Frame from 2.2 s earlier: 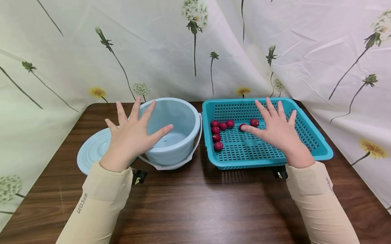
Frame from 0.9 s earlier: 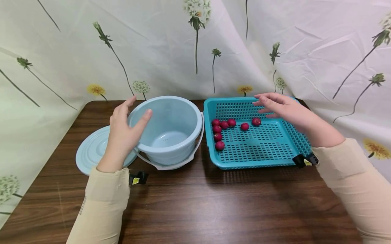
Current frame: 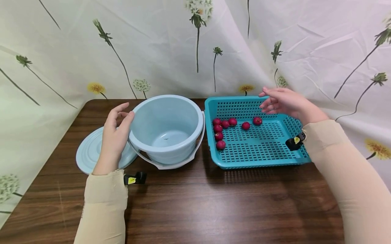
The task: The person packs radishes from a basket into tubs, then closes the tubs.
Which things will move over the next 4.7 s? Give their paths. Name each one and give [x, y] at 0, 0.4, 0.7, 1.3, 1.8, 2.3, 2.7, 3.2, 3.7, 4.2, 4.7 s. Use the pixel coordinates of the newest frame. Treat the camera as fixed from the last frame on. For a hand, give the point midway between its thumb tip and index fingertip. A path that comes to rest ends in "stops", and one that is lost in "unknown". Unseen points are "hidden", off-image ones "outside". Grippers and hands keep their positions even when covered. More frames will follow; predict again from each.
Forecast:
red radish: [258, 121] [258, 121] [258, 121] [258, 121] [258, 121] [257, 122] [256, 123] [257, 123] [255, 117] [251, 109] [239, 103]
right hand: [253, 93] [252, 99] [250, 106] [251, 110] [250, 114] [248, 119] [247, 121] [247, 121] [245, 115] [244, 108] [232, 102]

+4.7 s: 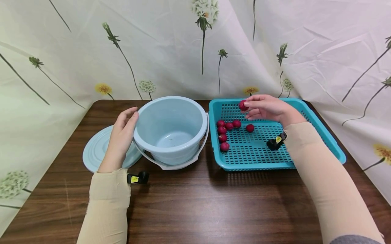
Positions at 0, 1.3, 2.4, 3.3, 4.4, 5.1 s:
red radish: [243, 105] [191, 111] [171, 107] [171, 108] [163, 140] [163, 140]
right hand: [236, 104] [186, 109] [164, 105] [163, 106] [166, 104] [200, 96]

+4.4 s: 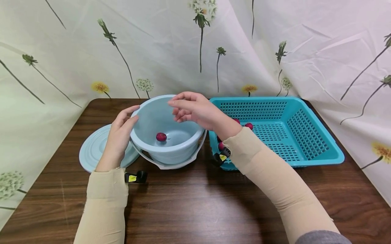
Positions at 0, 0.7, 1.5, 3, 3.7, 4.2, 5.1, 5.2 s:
red radish: [249, 126] [249, 126] [249, 126] [248, 128] [244, 122] [233, 106] [212, 105] [209, 105]
right hand: [164, 103] [198, 95] [227, 104] [237, 128] [235, 122] [225, 106] [203, 104] [200, 103]

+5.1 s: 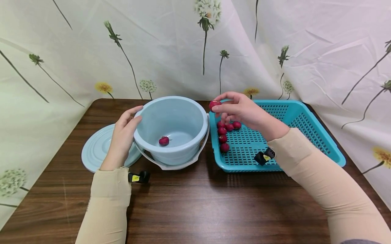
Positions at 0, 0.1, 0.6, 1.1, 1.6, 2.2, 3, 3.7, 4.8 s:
red radish: [215, 106] [212, 106] [198, 110] [192, 115] [183, 124] [173, 134] stops
right hand: [206, 105] [204, 105] [189, 111] [183, 116] [183, 115] [188, 111] [210, 93] [223, 98] [229, 121]

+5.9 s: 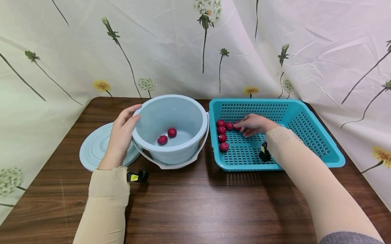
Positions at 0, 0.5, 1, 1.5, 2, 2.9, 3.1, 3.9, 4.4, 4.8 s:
red radish: [237, 127] [239, 118] [241, 100] [223, 93] [196, 100] [183, 113] [183, 115] hidden hidden hidden
right hand: [228, 125] [228, 116] [230, 98] [215, 92] [188, 98] [175, 113] [175, 115] [176, 112] [185, 107] [196, 101]

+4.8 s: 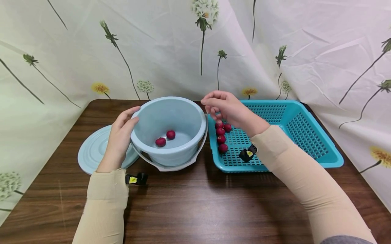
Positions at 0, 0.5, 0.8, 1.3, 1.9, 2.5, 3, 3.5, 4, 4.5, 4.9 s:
red radish: [227, 127] [227, 127] [227, 127] [227, 127] [227, 127] [227, 127] [227, 129] [227, 129] [229, 126] [229, 120] [227, 117]
right hand: [195, 103] [206, 104] [209, 106] [214, 110] [217, 117] [220, 123] [219, 126] [219, 129] [220, 125] [221, 121] [219, 117]

